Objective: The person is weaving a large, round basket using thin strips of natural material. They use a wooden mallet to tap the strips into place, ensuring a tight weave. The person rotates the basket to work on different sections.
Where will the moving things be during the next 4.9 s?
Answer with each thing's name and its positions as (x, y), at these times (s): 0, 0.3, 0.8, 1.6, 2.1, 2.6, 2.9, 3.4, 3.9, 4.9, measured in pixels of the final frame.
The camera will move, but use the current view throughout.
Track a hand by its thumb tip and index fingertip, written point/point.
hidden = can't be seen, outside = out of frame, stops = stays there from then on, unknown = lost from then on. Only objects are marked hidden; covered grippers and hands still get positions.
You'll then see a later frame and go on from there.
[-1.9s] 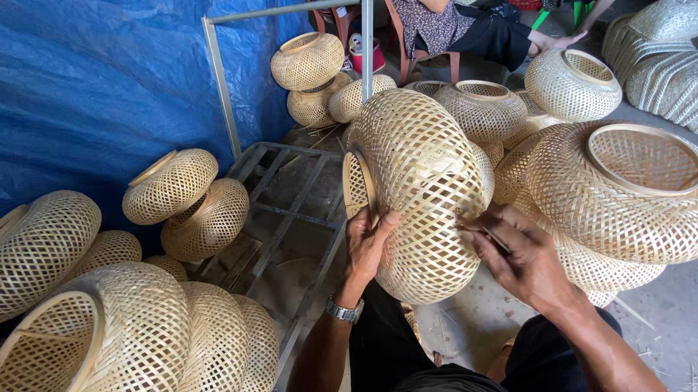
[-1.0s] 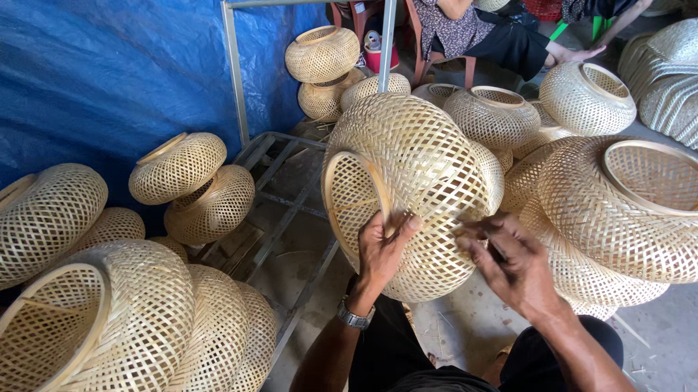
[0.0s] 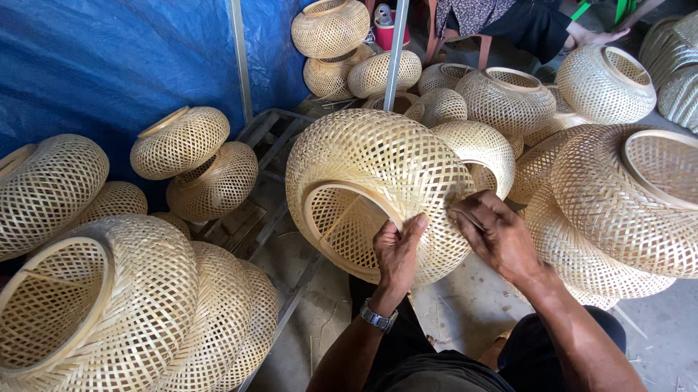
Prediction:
round woven bamboo basket: (381, 199) (380, 198) (388, 197) (387, 199) (388, 199) (390, 199) (389, 199) (391, 203) (402, 204) (410, 195)
knife with wooden handle: (500, 237) (513, 234) (503, 216) (485, 229) (475, 237) (502, 246) (504, 242) (517, 245) (511, 259) (493, 242)
left hand: (422, 220)/(419, 211) (425, 219)/(422, 210) (418, 215)/(419, 211) (413, 217)/(409, 211) (417, 217)/(415, 214) (422, 219)/(419, 215) (423, 221)/(418, 213) (405, 228)/(405, 225) (393, 182)/(397, 187) (414, 171)/(418, 166)
right hand: (457, 219)/(451, 207) (466, 217)/(459, 201) (478, 213)/(472, 207) (455, 228)/(455, 211) (447, 244)/(441, 226) (456, 237)/(452, 215) (473, 230)/(456, 212) (476, 211)/(486, 206) (469, 235)/(482, 197) (470, 239)/(482, 218)

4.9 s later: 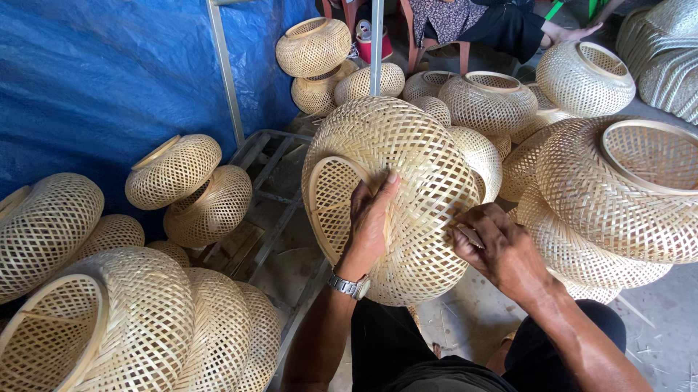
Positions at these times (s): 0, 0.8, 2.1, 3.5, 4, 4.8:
round woven bamboo basket: (392, 200) (415, 187) (419, 187) (430, 185) (431, 182) (428, 168)
knife with wooden handle: (476, 238) (493, 238) hidden (542, 230) hidden hidden
left hand: (391, 178)/(396, 172) (411, 177)/(411, 168) (430, 183)/(431, 168) (422, 187)/(419, 163) (428, 192)/(424, 170) (429, 207)/(417, 174)
right hand: (452, 238)/(463, 217) (467, 237)/(469, 215) (459, 262)/(453, 223) (493, 232)/(501, 206) (469, 253)/(468, 212) (453, 253)/(518, 194)

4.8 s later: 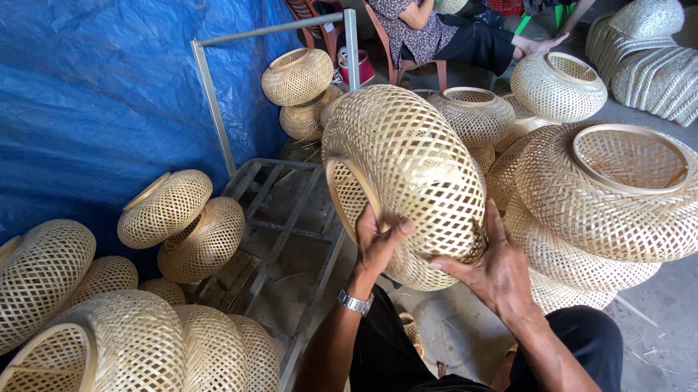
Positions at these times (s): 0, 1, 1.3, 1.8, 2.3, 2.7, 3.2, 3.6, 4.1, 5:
round woven bamboo basket: (405, 186) (410, 210) (408, 208) (407, 197) (398, 196) (399, 201) (382, 221) (379, 221) (377, 221) (386, 221)
knife with wooden handle: hidden (516, 238) (522, 241) (529, 235) hidden hidden hidden hidden (495, 236) (500, 253)
left hand: (408, 224)/(396, 192) (419, 208)/(415, 189) (421, 211)/(418, 188) (416, 210)/(409, 184) (419, 213)/(409, 187) (419, 215)/(409, 190) (394, 230)/(381, 205) (396, 240)/(383, 211) (402, 240)/(393, 198) (406, 240)/(407, 200)
right hand: (436, 268)/(495, 205) (477, 249)/(466, 230) (475, 261)/(458, 234) (491, 232)/(489, 224) (456, 265)/(451, 236) (448, 265)/(440, 228) (432, 264)/(459, 213) (454, 238)/(448, 230) (454, 256)/(437, 236) (457, 267)/(443, 239)

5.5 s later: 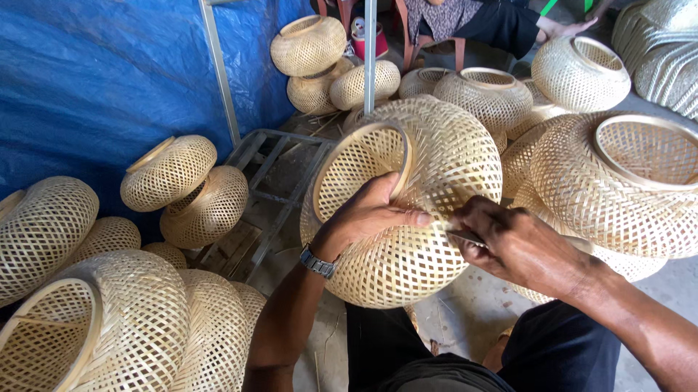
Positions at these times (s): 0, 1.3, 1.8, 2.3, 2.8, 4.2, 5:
round woven bamboo basket: (401, 201) (409, 189) (408, 192) (419, 190) (409, 182) (407, 184) (365, 214)
knife with wooden handle: (517, 241) (535, 237) (527, 236) (518, 235) (536, 221) (517, 249) (476, 270)
left hand: (429, 221)/(429, 181) (434, 229)/(420, 180) (424, 223)/(410, 192) (428, 231)/(411, 196) (413, 216)/(400, 176) (394, 219)/(384, 197) (369, 256)/(375, 239)
right hand: (465, 249)/(452, 220) (490, 239)/(471, 223) (495, 215)/(486, 206) (477, 248)/(469, 228) (490, 226)/(487, 211) (463, 224)/(486, 176) (420, 267)/(453, 188)

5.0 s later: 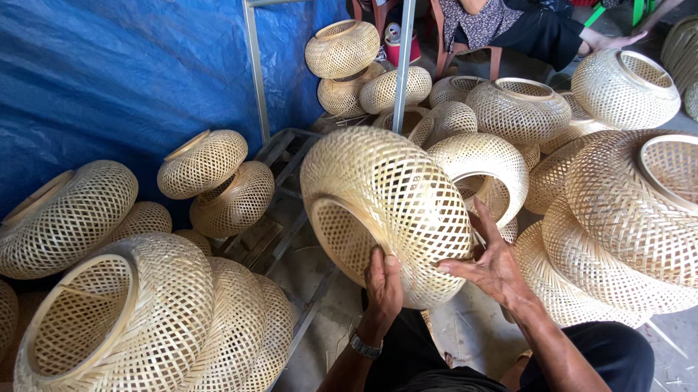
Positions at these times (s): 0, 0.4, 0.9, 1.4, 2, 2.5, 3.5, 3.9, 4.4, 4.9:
round woven bamboo basket: (387, 217) (387, 229) (422, 202) (432, 201) (427, 198) (432, 184) (406, 169) (388, 174) (383, 205) (401, 225)
knife with wooden handle: (496, 283) (497, 293) (533, 266) (533, 258) (533, 249) (561, 242) (516, 281) (531, 246) (506, 262) (497, 307)
left hand: (388, 259)/(395, 243) (321, 239)/(354, 222) (385, 176)/(394, 167) (420, 169)/(422, 166) (432, 164)/(436, 164) (434, 176)/(435, 162) (449, 212)/(433, 196) (445, 239)/(419, 205) (432, 288)/(416, 264) (437, 314)/(423, 283)
right hand: (439, 274)/(478, 198) (446, 293)/(488, 215) (496, 262)/(497, 240) (495, 255)/(480, 235) (485, 254)/(476, 231) (516, 235)/(520, 222) (468, 247)/(513, 190) (487, 210)/(503, 183) (462, 250)/(497, 186) (467, 278)/(488, 242)

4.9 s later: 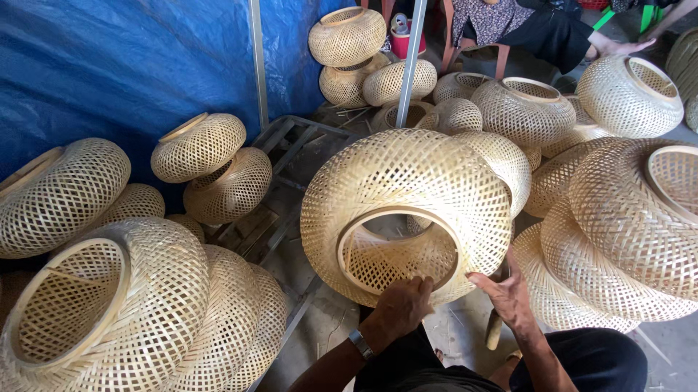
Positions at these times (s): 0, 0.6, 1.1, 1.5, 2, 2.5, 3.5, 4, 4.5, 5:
round woven bamboo basket: (406, 219) (429, 215) (497, 205) (548, 210) (504, 194) (450, 233) (442, 234) (432, 210) (427, 201) (420, 210)
knife with wooden handle: (498, 307) (521, 357) (523, 369) (506, 361) (578, 303) (545, 308) (540, 330) (541, 299) (542, 268) (548, 280)
left hand: (438, 311)/(425, 279) (464, 201)/(454, 187) (496, 193)/(486, 180) (467, 234)/(478, 193) (380, 228)/(371, 186) (342, 261)/(349, 239) (451, 227)/(454, 229) (423, 192)/(432, 185) (423, 177)/(422, 158) (400, 167)/(405, 152)
right hand: (470, 276)/(493, 241) (500, 296)/(514, 273) (529, 321)/(515, 314) (551, 277)/(526, 272) (608, 277)/(579, 273) (528, 297)/(531, 287) (526, 312)/(550, 275) (512, 271)/(542, 233) (528, 238)/(540, 216) (542, 252)/(540, 237)

